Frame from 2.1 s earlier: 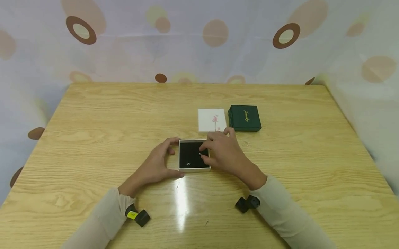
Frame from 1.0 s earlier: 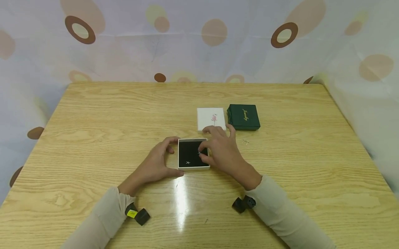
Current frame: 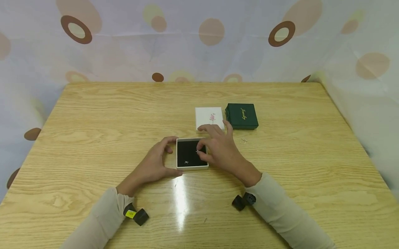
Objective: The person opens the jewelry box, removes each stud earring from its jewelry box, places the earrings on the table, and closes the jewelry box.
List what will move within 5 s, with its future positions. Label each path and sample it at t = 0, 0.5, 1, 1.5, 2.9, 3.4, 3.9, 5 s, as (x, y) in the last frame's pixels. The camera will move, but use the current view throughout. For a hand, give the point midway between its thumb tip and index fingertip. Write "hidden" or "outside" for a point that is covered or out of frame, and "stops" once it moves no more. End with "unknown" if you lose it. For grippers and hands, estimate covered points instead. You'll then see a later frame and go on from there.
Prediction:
small silver stud earring: (197, 151) (198, 148) (208, 145) (219, 143) (227, 142) (227, 142) hidden hidden
right hand: (204, 150) (204, 148) (215, 145) (225, 143) (233, 141) (232, 137) (205, 148) (192, 162)

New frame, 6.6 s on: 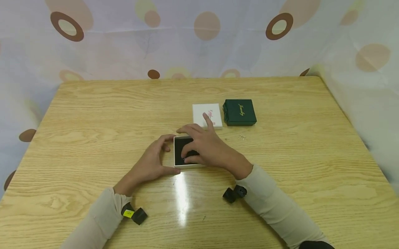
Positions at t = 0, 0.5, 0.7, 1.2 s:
small silver stud earring: (183, 159) (189, 151) (197, 143) (221, 133)
right hand: (190, 159) (195, 152) (203, 144) (225, 134)

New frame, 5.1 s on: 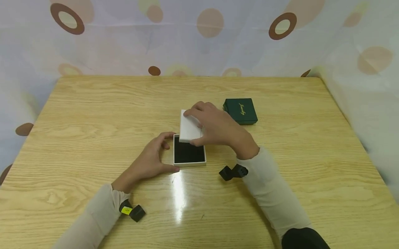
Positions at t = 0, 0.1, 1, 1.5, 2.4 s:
white box lid with pink flower print: hidden (192, 130) (186, 145) (186, 148) (186, 150)

